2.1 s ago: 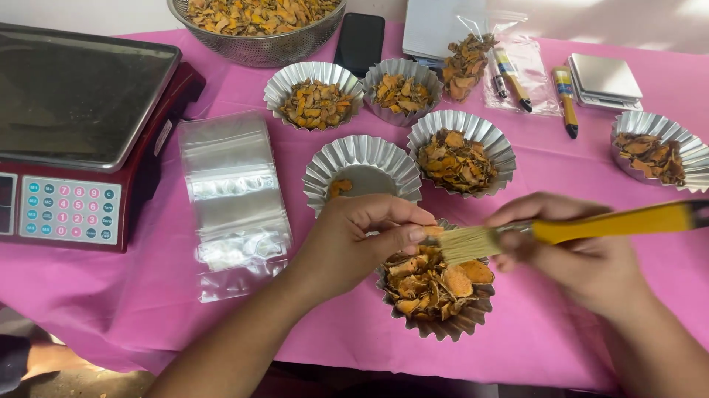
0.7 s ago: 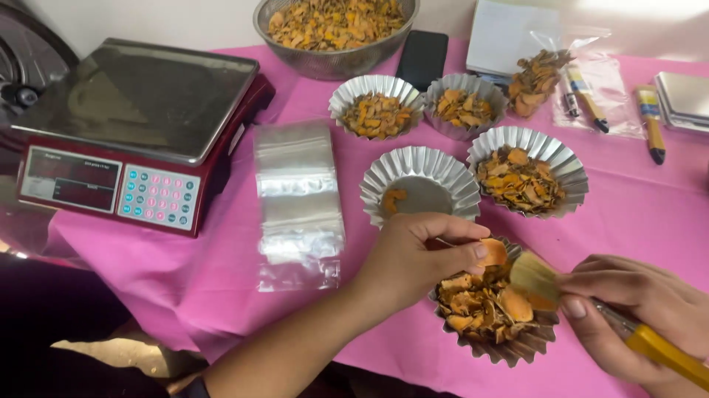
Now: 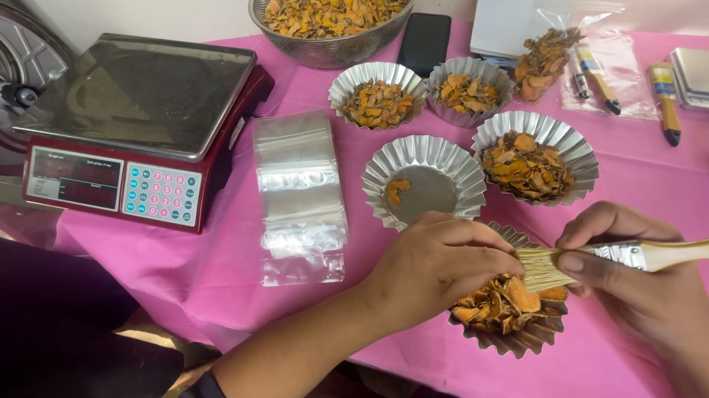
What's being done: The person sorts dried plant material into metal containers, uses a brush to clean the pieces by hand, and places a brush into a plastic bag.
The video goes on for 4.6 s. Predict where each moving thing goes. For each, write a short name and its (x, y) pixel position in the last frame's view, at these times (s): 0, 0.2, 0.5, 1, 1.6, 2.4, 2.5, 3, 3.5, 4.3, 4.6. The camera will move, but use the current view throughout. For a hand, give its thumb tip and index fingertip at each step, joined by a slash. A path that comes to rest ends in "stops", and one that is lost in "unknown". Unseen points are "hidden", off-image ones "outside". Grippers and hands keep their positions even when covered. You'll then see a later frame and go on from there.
yellow-handled paintbrush: (642, 256) (652, 259) (649, 259) (645, 267) (650, 277) (649, 292) (656, 292) (647, 291) (642, 290) (672, 283) (642, 283)
left hand: (498, 267)/(518, 269) (501, 274)/(522, 273) (504, 266)/(516, 276) (508, 270)/(520, 279) (515, 281)/(517, 289) (518, 280)/(522, 302) stops
right hand: (560, 264)/(563, 252) (564, 269)/(578, 265) (561, 272)/(562, 252) (548, 285)/(544, 264) (555, 285)/(561, 276) (591, 288)/(570, 302) (608, 286)/(582, 307) (607, 297)/(565, 300) (607, 297)/(565, 305) (640, 295)/(572, 291) (594, 286)/(579, 312)

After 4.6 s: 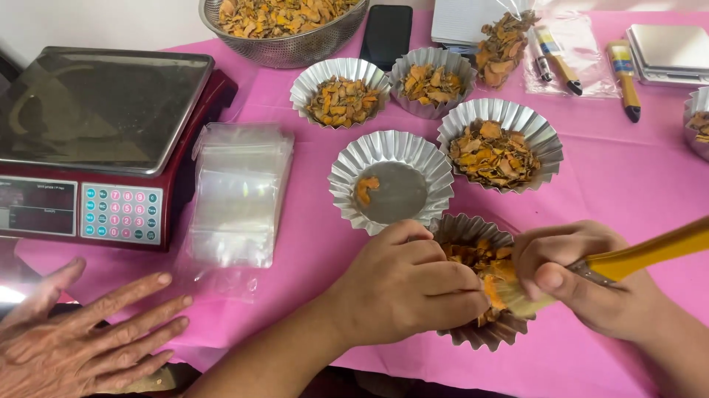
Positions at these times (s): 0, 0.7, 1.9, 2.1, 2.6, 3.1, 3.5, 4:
yellow-handled paintbrush: (596, 268) (603, 278) (604, 274) (626, 251) (595, 285) (671, 279) (617, 319) (606, 274)
dried orange root slice: (494, 292) hidden hidden (502, 281) (499, 279) (497, 277) (485, 277) (402, 174)
left hand: (475, 272)/(477, 298) (476, 272)/(478, 294) (478, 268)/(482, 293) (475, 266)/(481, 290) (478, 268)/(482, 290) (469, 261)/(474, 281) (467, 277)/(467, 269) (396, 185)/(393, 183)
right hand: (546, 275)/(540, 301) (555, 294)/(526, 298) (536, 283)/(516, 284) (544, 252)/(534, 279) (524, 267)/(513, 282) (605, 277)/(560, 283) (531, 324)/(518, 282) (536, 248)/(525, 246)

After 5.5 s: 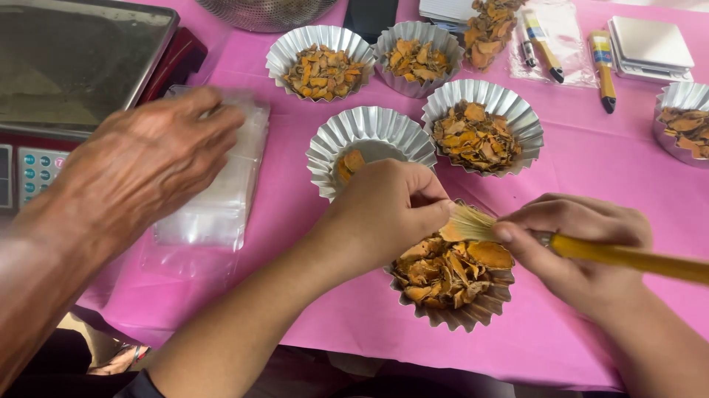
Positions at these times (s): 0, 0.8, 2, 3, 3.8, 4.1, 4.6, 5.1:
yellow-handled paintbrush: (556, 244) (584, 275) (592, 239) (608, 197) (596, 210) (594, 205) (616, 197) (595, 206)
dried orange root slice: (453, 229) (459, 234) (465, 249) hidden hidden hidden hidden hidden
left hand: (444, 211)/(437, 227) (453, 214)/(430, 235) (462, 230)/(450, 245) (487, 226)/(495, 224) (477, 222)/(488, 226) (471, 219)/(488, 222) (457, 218)/(484, 214) (468, 225)/(487, 225)
right hand: (502, 230)/(513, 234) (513, 266)/(518, 251) (537, 226)/(538, 233) (559, 185)/(540, 199) (548, 191)/(531, 212) (549, 186)/(528, 210) (586, 176)/(548, 197) (558, 183)/(533, 209)

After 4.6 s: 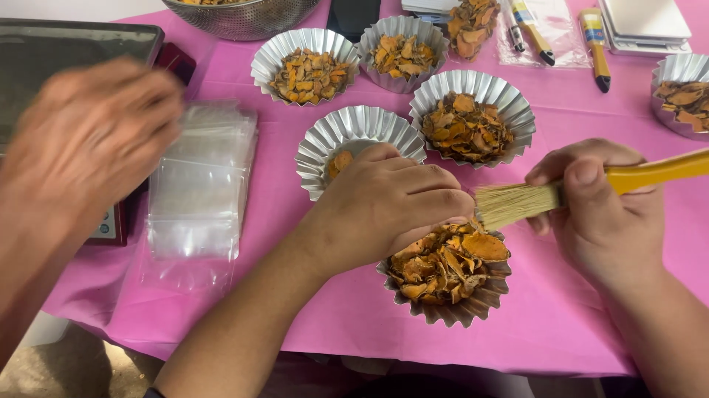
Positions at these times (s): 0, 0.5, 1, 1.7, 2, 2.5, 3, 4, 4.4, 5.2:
yellow-handled paintbrush: (598, 185) (581, 195) (580, 195) (599, 200) (600, 194) (607, 194) (579, 198) (591, 191) (542, 189) (541, 174)
dried orange root slice: hidden hidden hidden hidden hidden hidden (406, 154) (405, 140) (491, 209) (495, 196)
left hand: (443, 216)/(467, 211) (454, 222)/(471, 221) (456, 229)/(469, 231) (461, 230)/(479, 226) (454, 213)/(471, 220) (458, 215)/(471, 218) (403, 149)/(385, 155) (391, 133)/(389, 140) (471, 210)/(474, 193) (326, 179)/(338, 176)
right hand: (566, 165)/(531, 189) (541, 173)/(519, 201) (543, 167)/(522, 198) (581, 171)/(543, 201) (570, 161)/(552, 200) (590, 167)/(551, 197) (551, 166)/(540, 197) (559, 165)/(537, 203) (500, 202)/(470, 184) (492, 183)/(480, 176)

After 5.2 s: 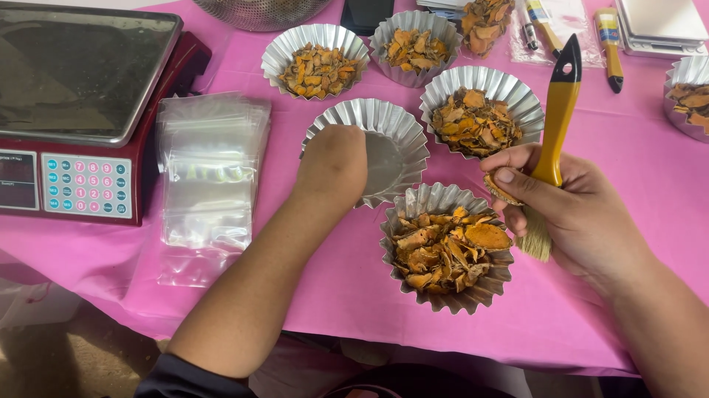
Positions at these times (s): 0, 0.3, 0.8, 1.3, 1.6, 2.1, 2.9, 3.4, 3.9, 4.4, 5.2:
yellow-handled paintbrush: (547, 168) (549, 166) (552, 167) (560, 169) (555, 168) (550, 168) (548, 174) (561, 173) (571, 196) (520, 254) (520, 254)
left hand: (335, 170)/(347, 168) (344, 173)/(345, 171) (356, 158)/(354, 158) (435, 240)/(470, 232) (431, 236)/(448, 240) (427, 231)/(461, 219) (423, 218)/(446, 199) (425, 247)/(450, 214) (412, 230)/(417, 227) (434, 234)/(434, 237) (221, 137)/(208, 82)
right hand: (499, 176)/(486, 169) (501, 172)/(487, 167) (503, 174)/(491, 167) (509, 167)/(498, 160) (498, 173)/(488, 159) (486, 193)/(502, 181) (503, 177)/(489, 175) (568, 137)/(523, 174) (559, 178)/(537, 209) (536, 216)/(534, 203) (480, 218)/(469, 203)

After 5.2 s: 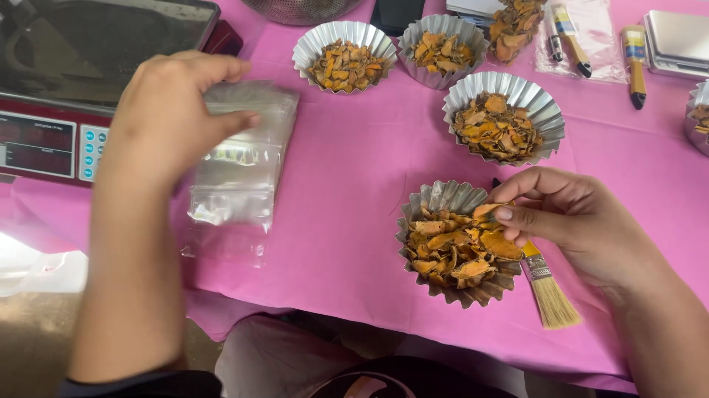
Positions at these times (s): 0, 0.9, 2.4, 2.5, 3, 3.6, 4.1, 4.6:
small clear zip bag: (236, 177) (240, 155) (391, 261) (385, 226) (402, 205) (416, 205) (439, 217) (452, 216)
left hand: (257, 118)/(250, 64) (239, 149)/(241, 115) (432, 198)/(448, 164) (456, 205)/(388, 65) (483, 265)/(419, 138) (499, 222)/(481, 187) (506, 213)/(504, 204) (518, 216)/(526, 219)
right hand: (501, 217)/(491, 201) (510, 210)/(502, 197) (461, 241)/(442, 219) (478, 216)/(461, 196) (487, 202)/(452, 188) (497, 220)/(471, 199) (514, 250)/(480, 213) (533, 257)/(489, 211)

